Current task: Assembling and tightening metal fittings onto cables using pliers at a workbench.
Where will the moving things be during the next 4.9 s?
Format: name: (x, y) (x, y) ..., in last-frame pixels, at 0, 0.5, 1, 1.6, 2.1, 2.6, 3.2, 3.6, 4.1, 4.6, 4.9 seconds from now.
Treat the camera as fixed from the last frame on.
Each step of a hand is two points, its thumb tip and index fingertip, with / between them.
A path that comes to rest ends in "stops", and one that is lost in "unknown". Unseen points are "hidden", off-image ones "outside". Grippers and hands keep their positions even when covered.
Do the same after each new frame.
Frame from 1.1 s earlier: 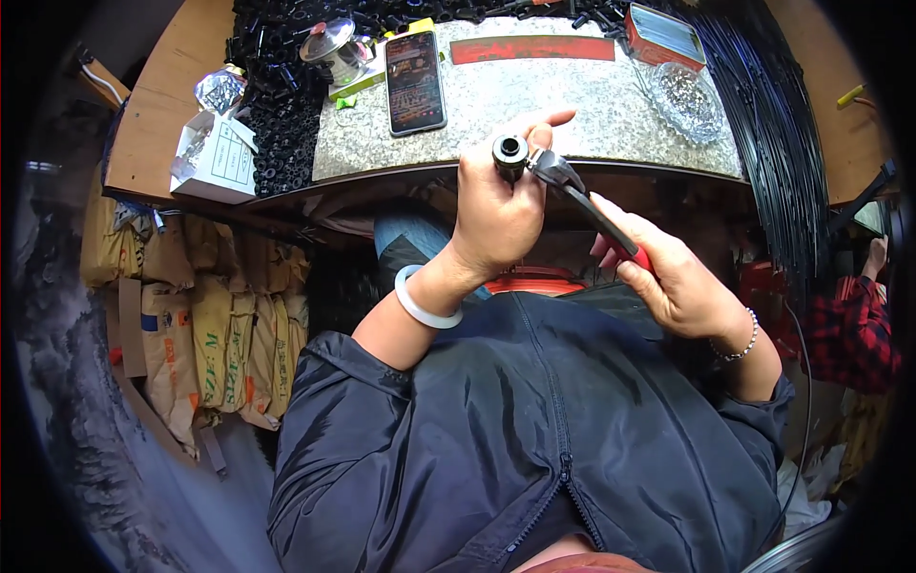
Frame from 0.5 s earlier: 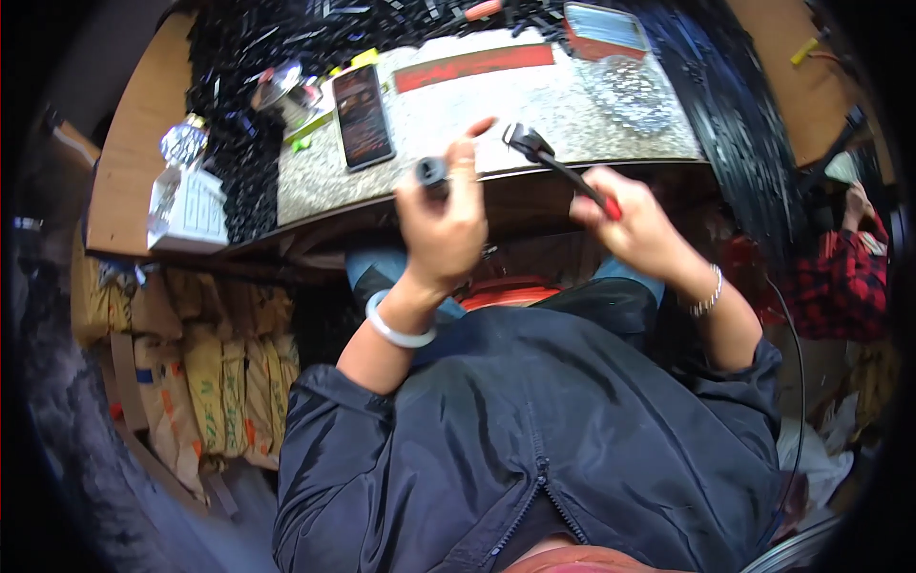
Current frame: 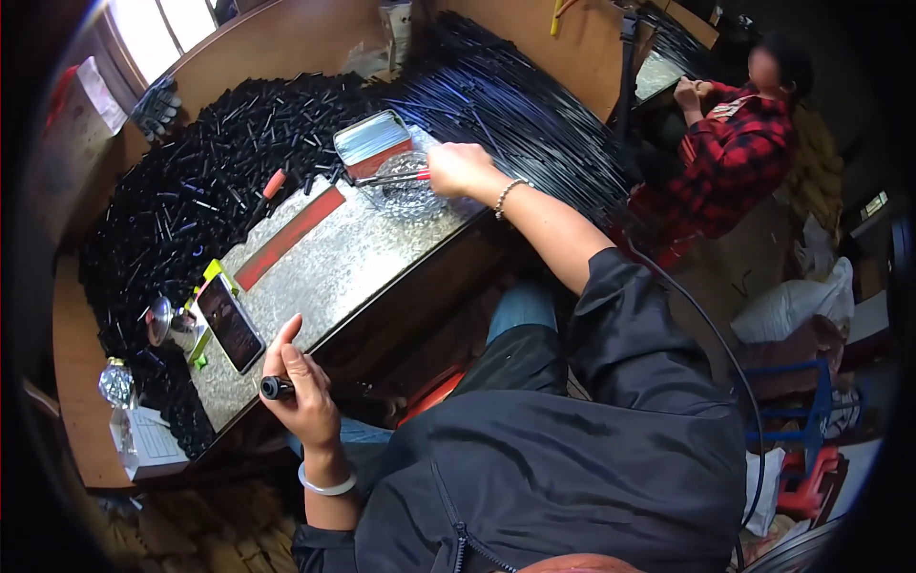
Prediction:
red-handled pliers: (406, 176) (414, 163) (389, 215) (378, 349) (372, 358) (382, 383) (372, 389) (365, 395) (386, 416) (369, 434) (366, 432)
black rod with cylindrical end fitting: (278, 388) (306, 373) (319, 360) (318, 359) (314, 352) (285, 361) (282, 355) (276, 361) (293, 356) stops
small metal pin: hidden hidden hidden hidden hidden hidden hidden (326, 334) (308, 355) (291, 368) (294, 365)
left hand: (288, 344)/(296, 321) (312, 334)/(320, 312) (330, 319)/(342, 302) (331, 322)/(345, 316) (333, 316)/(345, 319) (323, 326)/(329, 321) (324, 323)/(327, 319) (315, 323)/(319, 323) (307, 323)/(322, 304) stops
right hand: (443, 177)/(445, 172) (437, 165)/(443, 159) (358, 261)/(367, 278) (354, 315)/(341, 303) (349, 317)/(343, 306) (338, 327)/(330, 319) (340, 327)/(329, 319) (329, 336)/(321, 323) (322, 369)/(314, 348) (309, 383)/(297, 361) (312, 384)/(298, 363)

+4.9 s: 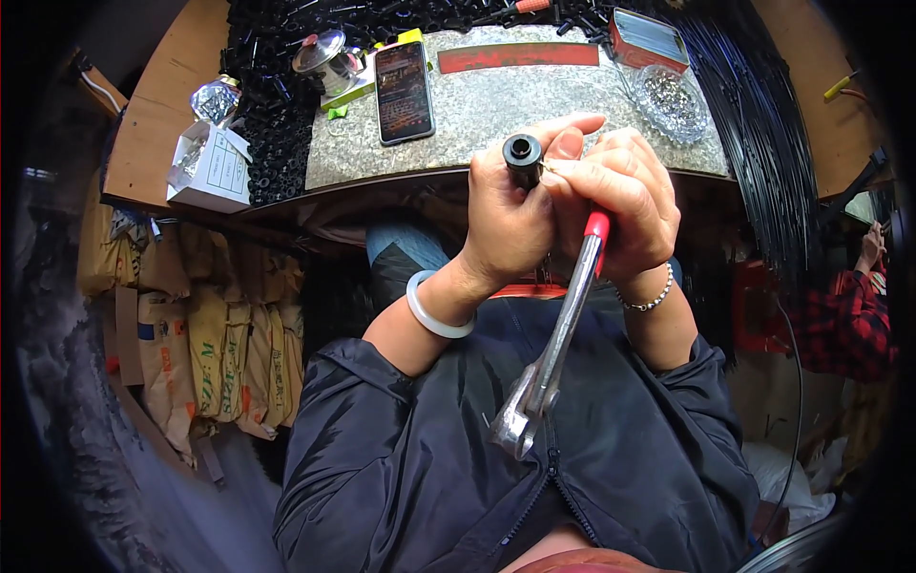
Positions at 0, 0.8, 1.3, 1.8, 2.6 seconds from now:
red-handled pliers: (575, 297) (582, 282) (575, 129) (603, 177) (623, 186)
black rod with cylindrical end fitting: (524, 156) (528, 157) (451, 122) (462, 123) (483, 129)
left hand: (573, 139)/(593, 131) (580, 154)/(592, 124) (502, 96)/(523, 80) (501, 95)/(524, 91) (518, 106)/(538, 99)
right hand: (541, 201)/(561, 167) (544, 187)/(563, 159) (596, 184)/(567, 161) (637, 218)/(615, 198) (652, 208)/(638, 215)

